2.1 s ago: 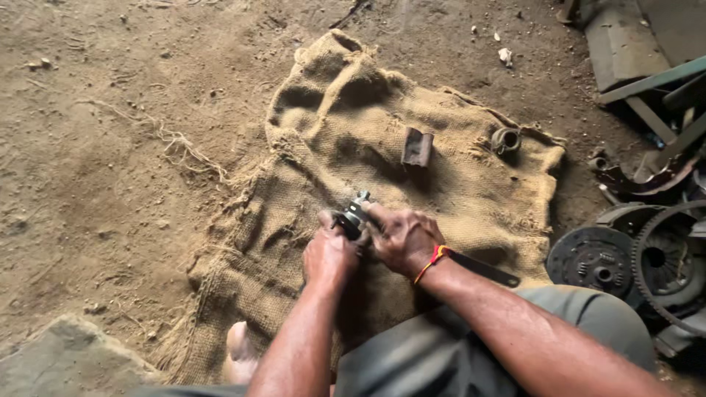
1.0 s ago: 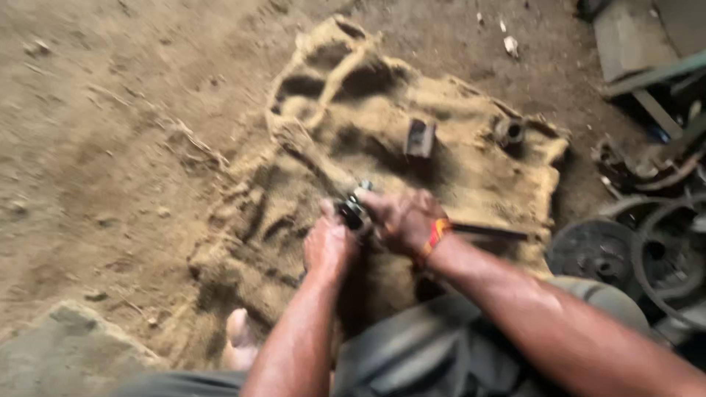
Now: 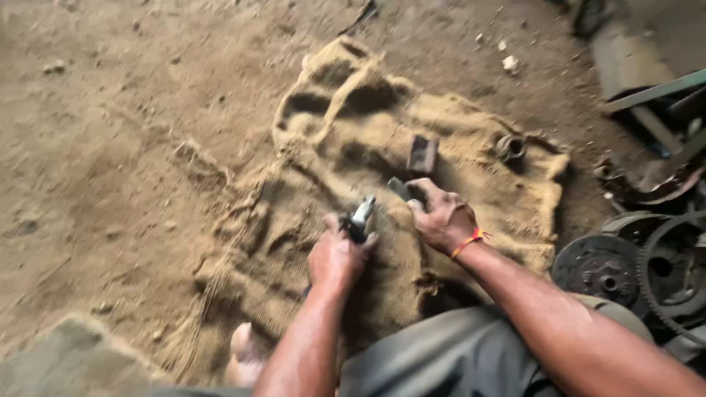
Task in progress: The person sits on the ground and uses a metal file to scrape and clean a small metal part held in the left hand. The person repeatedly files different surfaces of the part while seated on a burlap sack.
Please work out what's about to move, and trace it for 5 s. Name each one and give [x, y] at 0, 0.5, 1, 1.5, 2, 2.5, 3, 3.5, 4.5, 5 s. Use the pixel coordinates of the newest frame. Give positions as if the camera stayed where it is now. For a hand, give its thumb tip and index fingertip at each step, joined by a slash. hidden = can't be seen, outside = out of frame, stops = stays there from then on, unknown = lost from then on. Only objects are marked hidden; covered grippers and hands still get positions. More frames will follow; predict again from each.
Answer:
long flat dark metal file: [406, 193] [386, 207] [377, 197] [373, 190] [372, 222] [464, 270] [375, 211] [372, 208] [385, 190] [375, 196]
left hand: [376, 236]/[329, 223] [381, 238]/[338, 225] [375, 234]/[334, 228] [376, 236]/[335, 226] [372, 226]/[341, 223] [374, 228]/[339, 228] [374, 223]/[343, 235] [373, 221]/[343, 237] [377, 234]/[337, 227] [382, 232]/[337, 215]
right hand: [409, 200]/[408, 182] [398, 210]/[378, 188] [383, 204]/[369, 183] [379, 200]/[367, 174] [383, 232]/[361, 201] [382, 240]/[364, 209] [387, 225]/[367, 195] [385, 219]/[365, 194] [388, 198]/[378, 172] [385, 209]/[362, 179]

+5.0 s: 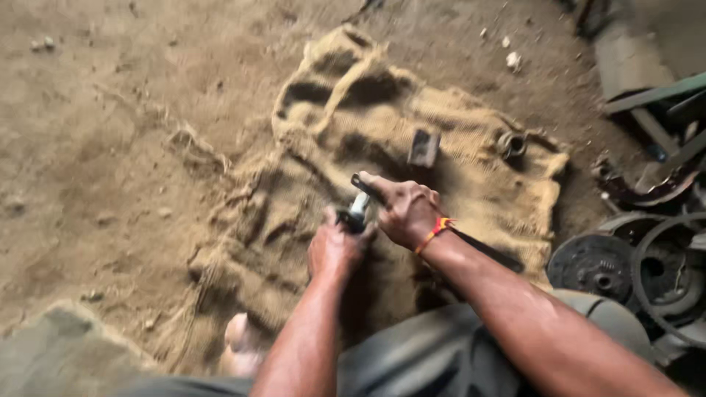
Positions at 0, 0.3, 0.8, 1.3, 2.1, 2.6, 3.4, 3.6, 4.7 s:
small flanged metal part with tube: [355, 214] [352, 216] [350, 215] [350, 211] [353, 213] [351, 215] [349, 212] [344, 208] [337, 203]
long flat dark metal file: [370, 190] [371, 180] [454, 218] [466, 234] [370, 188] stops
left hand: [375, 226]/[330, 209] [374, 228]/[336, 220] [369, 229]/[332, 222] [374, 224]/[344, 226] [374, 226]/[335, 218] [377, 227]/[333, 222] [361, 216]/[325, 211] [356, 211]/[334, 222] [358, 204]/[328, 223]
right hand: [379, 202]/[357, 172] [369, 186]/[359, 166] [367, 190]/[351, 174] [378, 220]/[363, 192] [385, 205]/[366, 171] [386, 211]/[368, 175] [380, 206]/[374, 172] stops

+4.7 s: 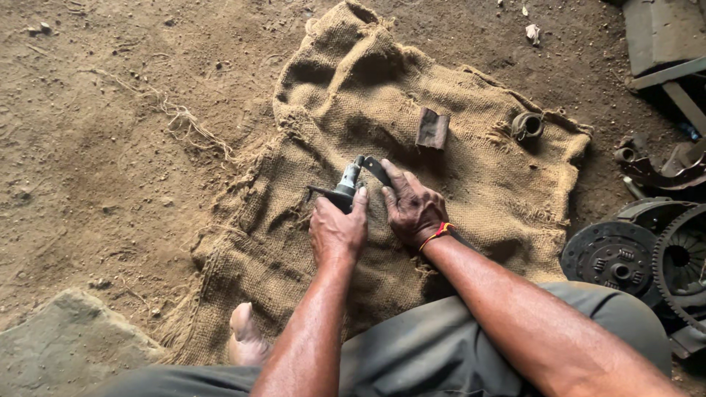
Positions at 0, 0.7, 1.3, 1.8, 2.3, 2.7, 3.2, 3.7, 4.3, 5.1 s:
small flanged metal part with tube: [344, 189] [342, 185] [351, 193] [359, 196] [360, 201] [358, 204] [359, 200] [360, 199] [361, 200] [356, 197]
long flat dark metal file: [377, 171] [376, 170] [376, 169] [376, 172] [379, 168] [370, 184] [364, 176] [366, 177] [368, 183] [378, 192]
left hand: [364, 190]/[335, 208] [376, 210]/[322, 181] [348, 217]/[332, 194] [359, 218]/[338, 198] [343, 216]/[336, 198] [350, 222]/[339, 200] stops
right hand: [385, 189]/[384, 160] [385, 190]/[383, 160] [384, 188]/[383, 159] [384, 190]/[383, 161] [387, 177]/[384, 153] [367, 190]/[361, 170] [371, 188]/[365, 167] [372, 186]/[367, 163] [372, 192]/[369, 171] [375, 202]/[369, 183]

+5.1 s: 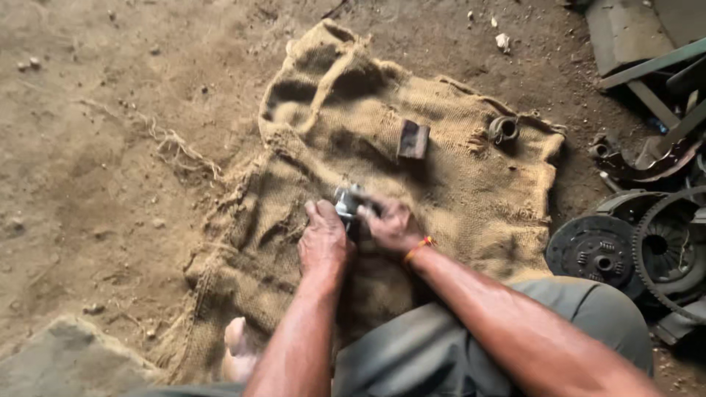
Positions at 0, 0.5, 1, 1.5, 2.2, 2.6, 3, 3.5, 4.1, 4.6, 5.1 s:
long flat dark metal file: [366, 203] [367, 207] [361, 208] [357, 205] [361, 198] [361, 194] [364, 195] [369, 184] [363, 184] [365, 178] [369, 173]
right hand: [364, 213]/[357, 194] [363, 216]/[355, 198] [362, 216]/[355, 199] [365, 215]/[356, 195] [367, 204]/[360, 186] [369, 204]/[363, 183] [371, 206]/[365, 186] [377, 192]/[369, 179] [367, 193]/[368, 194] [371, 188]/[369, 185] [376, 184]/[372, 182]

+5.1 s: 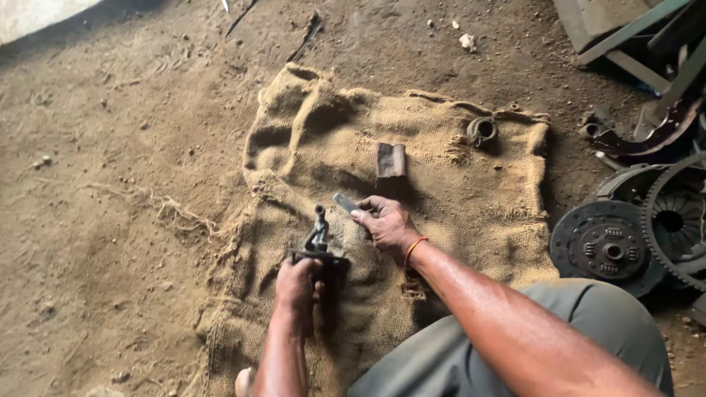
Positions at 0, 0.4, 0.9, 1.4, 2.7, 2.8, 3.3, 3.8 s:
long flat dark metal file: [347, 205] [346, 211] [340, 215] [326, 220] [324, 223] [325, 231] stops
left hand: [316, 261]/[312, 258] [314, 265]/[280, 245] [338, 255]/[297, 252] stops
right hand: [355, 215]/[354, 213] [352, 218]/[351, 218] [346, 221]/[344, 219] [328, 219]/[338, 216] [325, 224]/[335, 219] [324, 235]/[331, 225] [332, 240]/[337, 229] [328, 241]/[330, 226]

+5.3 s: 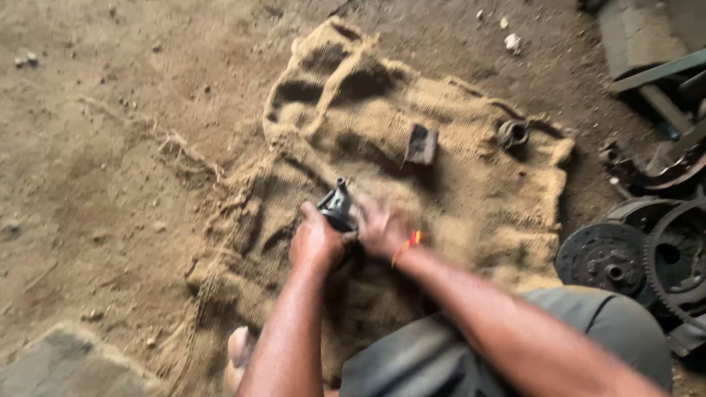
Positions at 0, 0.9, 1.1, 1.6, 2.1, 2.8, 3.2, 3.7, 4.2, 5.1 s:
long flat dark metal file: [354, 210] [344, 183] [351, 183] [369, 183] [387, 182] [362, 191] [338, 186] [334, 183] [326, 181] [339, 185]
left hand: [360, 225]/[311, 213] [363, 231]/[313, 211] [355, 226]/[312, 209] [355, 218]/[311, 205] [361, 226]/[306, 202] [363, 228]/[310, 207] [364, 226]/[314, 209] [357, 225]/[311, 207] [357, 228]/[314, 208] [362, 229]/[303, 201]
right hand: [354, 211]/[357, 196] [350, 189]/[358, 182] [349, 204]/[352, 193] [350, 203]/[334, 184] [388, 208]/[383, 171] [383, 207]/[364, 174] [358, 198]/[344, 181] [353, 202]/[342, 181] [343, 198]/[337, 176] [359, 194]/[346, 180]

